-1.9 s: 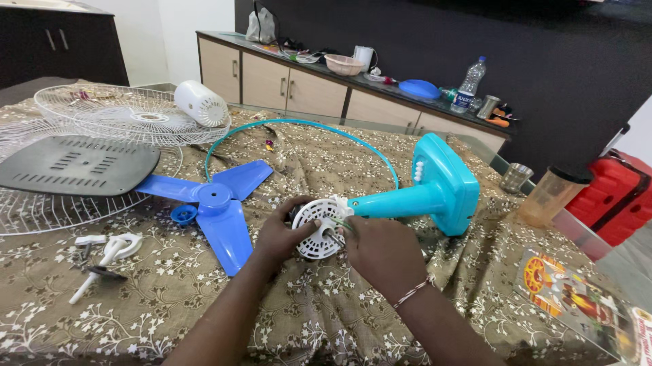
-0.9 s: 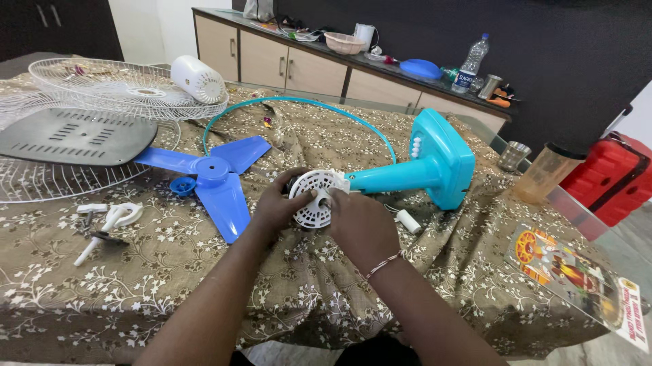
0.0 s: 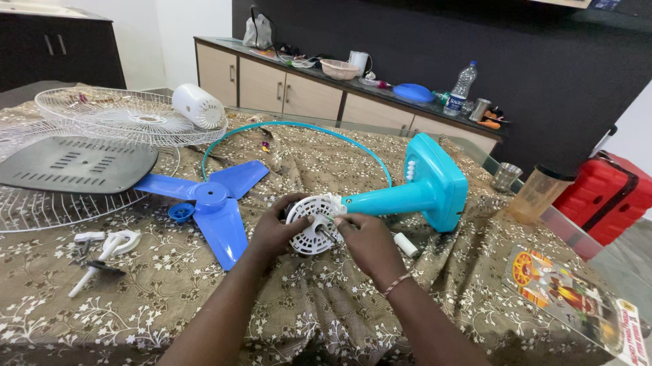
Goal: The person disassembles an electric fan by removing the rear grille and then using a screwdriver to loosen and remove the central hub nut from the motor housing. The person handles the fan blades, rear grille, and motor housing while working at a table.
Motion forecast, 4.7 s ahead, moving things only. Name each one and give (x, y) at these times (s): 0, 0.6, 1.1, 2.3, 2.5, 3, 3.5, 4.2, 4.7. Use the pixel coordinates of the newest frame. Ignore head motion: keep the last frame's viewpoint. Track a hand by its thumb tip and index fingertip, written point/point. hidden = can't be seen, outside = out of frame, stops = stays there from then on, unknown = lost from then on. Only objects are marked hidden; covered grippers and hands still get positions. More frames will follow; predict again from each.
white round motor housing on teal fan stand: (315, 225) (309, 217) (306, 215) (309, 219) (311, 220) (308, 221) (308, 219) (310, 220) (301, 218)
green-handled screwdriver: (344, 222) (368, 235) (366, 249) stops
left hand: (312, 222)/(306, 200) (302, 210)/(297, 190) (300, 208)/(295, 189) (299, 206)/(298, 197) (304, 212)/(295, 195) (299, 207)/(301, 199) (305, 221)/(292, 182) (308, 232)/(297, 192) (286, 202)/(292, 192)
right hand: (341, 220)/(339, 223) (370, 245)/(378, 239) (332, 225)/(342, 225) (324, 227)/(320, 223) (326, 226)/(322, 222) (322, 226)/(329, 217) (328, 223)/(330, 217) (327, 223)/(323, 219) (306, 249)/(312, 225)

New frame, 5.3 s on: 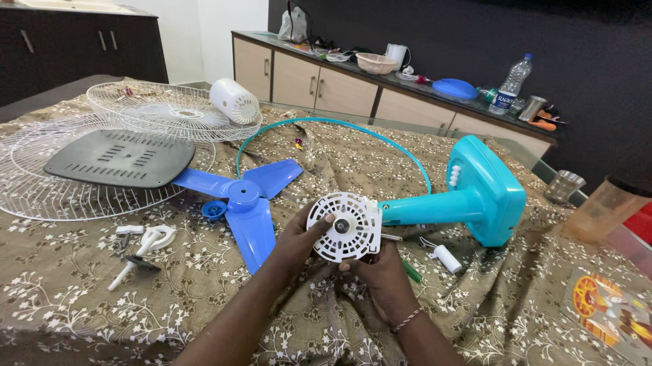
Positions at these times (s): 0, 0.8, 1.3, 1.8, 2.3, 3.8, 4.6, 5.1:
green-handled screwdriver: (409, 268) (393, 254) (419, 240) (366, 237) (370, 238) (362, 232) stops
right hand: (342, 265)/(354, 229) (403, 258)/(408, 249) (415, 243)/(421, 233) (367, 241)/(373, 230) (369, 241)/(375, 231) (357, 229)/(372, 225) (354, 226)/(365, 218) (361, 239)/(359, 220)

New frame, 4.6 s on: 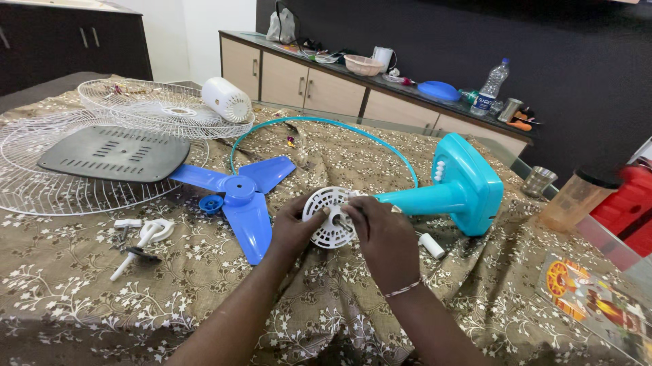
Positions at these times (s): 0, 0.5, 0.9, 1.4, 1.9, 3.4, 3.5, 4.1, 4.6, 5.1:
green-handled screwdriver: (348, 210) (353, 211) (356, 212) (357, 214) (357, 217) (385, 227) (385, 227) (385, 227) (385, 227) hidden
left hand: (327, 213)/(322, 191) (327, 211)/(321, 189) (329, 213)/(324, 190) (324, 210)/(321, 189) (330, 215)/(324, 192) (316, 205)/(311, 186) (316, 205)/(312, 185) (317, 204)/(316, 195) (319, 208)/(321, 199) (333, 203)/(334, 196)
right hand: (346, 210)/(356, 203) (353, 221)/(352, 203) (339, 210)/(361, 213) (342, 230)/(334, 215) (340, 215)/(361, 210) (336, 228)/(338, 218) (334, 228)/(337, 220) (336, 232)/(338, 222) (335, 228)/(336, 216) (347, 229)/(349, 213)

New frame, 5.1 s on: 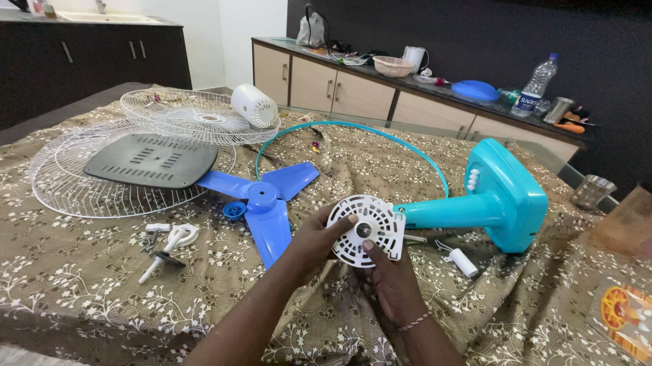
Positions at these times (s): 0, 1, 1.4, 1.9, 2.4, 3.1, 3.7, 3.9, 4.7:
left hand: (354, 219)/(357, 210) (165, 224)/(165, 218) (125, 250)/(135, 242) (193, 217)/(192, 211) (203, 221)/(210, 225) (260, 235)/(260, 227) (233, 235)/(228, 228) (215, 215)/(209, 219) (193, 209)/(209, 199)

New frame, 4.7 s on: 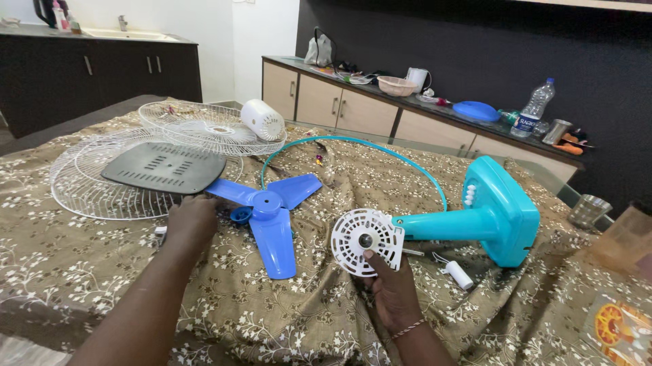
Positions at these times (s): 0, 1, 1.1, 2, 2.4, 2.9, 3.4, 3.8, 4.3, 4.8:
small metal screw: hidden (263, 202) (283, 205) (363, 252) (366, 256) (367, 262) hidden hidden hidden hidden
left hand: (205, 213)/(221, 204) (261, 203)/(257, 199) (281, 212)/(281, 202) (356, 259)/(358, 248) (363, 261)/(361, 251) (371, 266)/(352, 250) (370, 260)/(340, 242) (366, 258)/(344, 229) (367, 258)/(352, 234) (364, 257)/(355, 236)
right hand: (368, 253)/(376, 237) (370, 255)/(377, 239) (369, 252)/(376, 237) (374, 254)/(378, 241) (375, 253)/(379, 240) (374, 256)/(378, 242) (378, 254)/(381, 242) (377, 255)/(380, 240) (382, 252)/(379, 237) (380, 246)/(373, 236)

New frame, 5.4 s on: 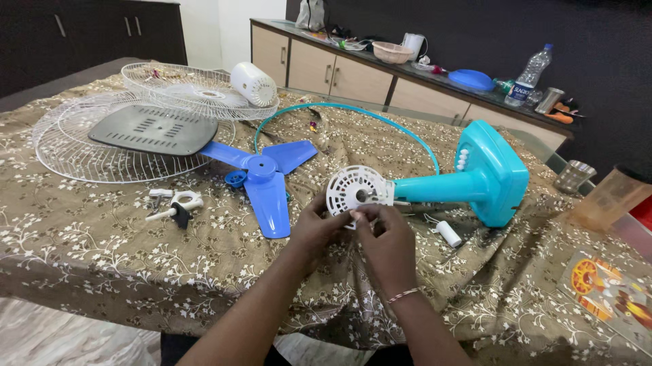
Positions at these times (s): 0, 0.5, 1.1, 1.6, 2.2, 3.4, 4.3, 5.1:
green-handled screwdriver: hidden hidden hidden hidden hidden (394, 218) (371, 198) (369, 199)
right hand: (357, 220)/(360, 216) (355, 224)/(358, 216) (364, 220)/(365, 217) (356, 216)/(361, 216) (353, 214)/(361, 219) (392, 227)/(397, 212) (372, 204)/(381, 183) (369, 206)/(381, 183)

